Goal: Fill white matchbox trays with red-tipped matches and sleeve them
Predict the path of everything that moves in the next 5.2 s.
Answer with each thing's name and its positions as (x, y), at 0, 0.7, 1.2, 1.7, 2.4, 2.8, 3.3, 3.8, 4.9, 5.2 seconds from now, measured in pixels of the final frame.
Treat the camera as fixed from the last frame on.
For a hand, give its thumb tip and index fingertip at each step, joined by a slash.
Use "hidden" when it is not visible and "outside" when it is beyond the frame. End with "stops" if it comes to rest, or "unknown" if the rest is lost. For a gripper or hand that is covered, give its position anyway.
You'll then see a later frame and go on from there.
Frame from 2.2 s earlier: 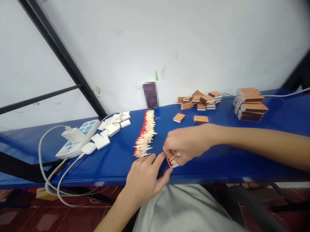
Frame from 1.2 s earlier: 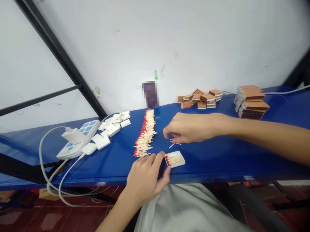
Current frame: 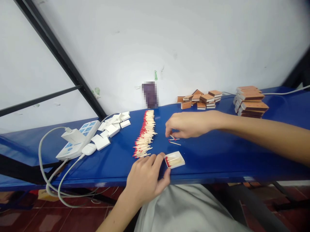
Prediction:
few red-tipped matches: (174, 140) (171, 139) (171, 140) (170, 157) hidden hidden hidden hidden hidden hidden
left hand: (167, 168)/(165, 157) (167, 169)/(165, 157) (167, 168)/(165, 158) (168, 168)/(165, 157) (167, 169)/(165, 160) (150, 159)/(149, 155) (135, 156)/(140, 151) (133, 157)/(140, 154) (143, 154)/(141, 155) (140, 155)/(138, 158)
right hand: (174, 136)/(169, 140) (177, 138)/(177, 141) (176, 142)/(177, 142) (178, 156)/(181, 161) (173, 162)/(176, 155) (176, 168)/(182, 158) (179, 164)/(171, 153) (182, 165)/(172, 161) stops

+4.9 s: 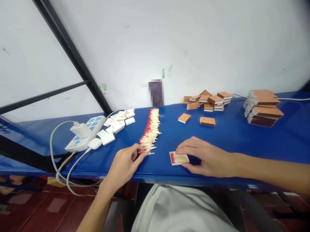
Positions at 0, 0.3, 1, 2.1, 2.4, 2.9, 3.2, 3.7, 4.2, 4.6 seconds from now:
left hand: (146, 152)/(144, 153) (144, 153)/(142, 155) (139, 155)/(141, 155) (144, 157)/(145, 157) (145, 158)/(147, 154) (146, 158)/(150, 152) (143, 157)/(147, 154) stops

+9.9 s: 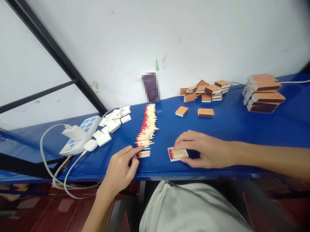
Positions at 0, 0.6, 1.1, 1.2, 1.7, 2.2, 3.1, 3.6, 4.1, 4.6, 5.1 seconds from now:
left hand: (136, 155)/(144, 149) (135, 157)/(145, 153) (137, 160)/(149, 156) (137, 160)/(149, 157) (136, 160)/(148, 155) (137, 159)/(149, 153) (136, 156)/(145, 145) (137, 155)/(145, 146) stops

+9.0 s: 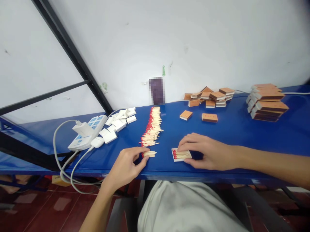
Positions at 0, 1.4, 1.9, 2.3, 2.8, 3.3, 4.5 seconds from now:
white matchbox tray: (182, 155) (164, 163) (164, 163) (164, 163) (164, 163) (164, 163) (161, 163)
left hand: (148, 156)/(150, 152) (140, 150)/(144, 152) (143, 151)/(145, 152) (143, 153)/(147, 152) (149, 169)/(147, 153) (148, 157)/(145, 157) (165, 172)/(164, 175)
right hand: (187, 162)/(179, 156) (161, 148)/(160, 149) (156, 152)/(159, 154) (151, 163)/(160, 155) (148, 165)/(159, 156) (152, 158)/(161, 159) (158, 151)/(165, 152)

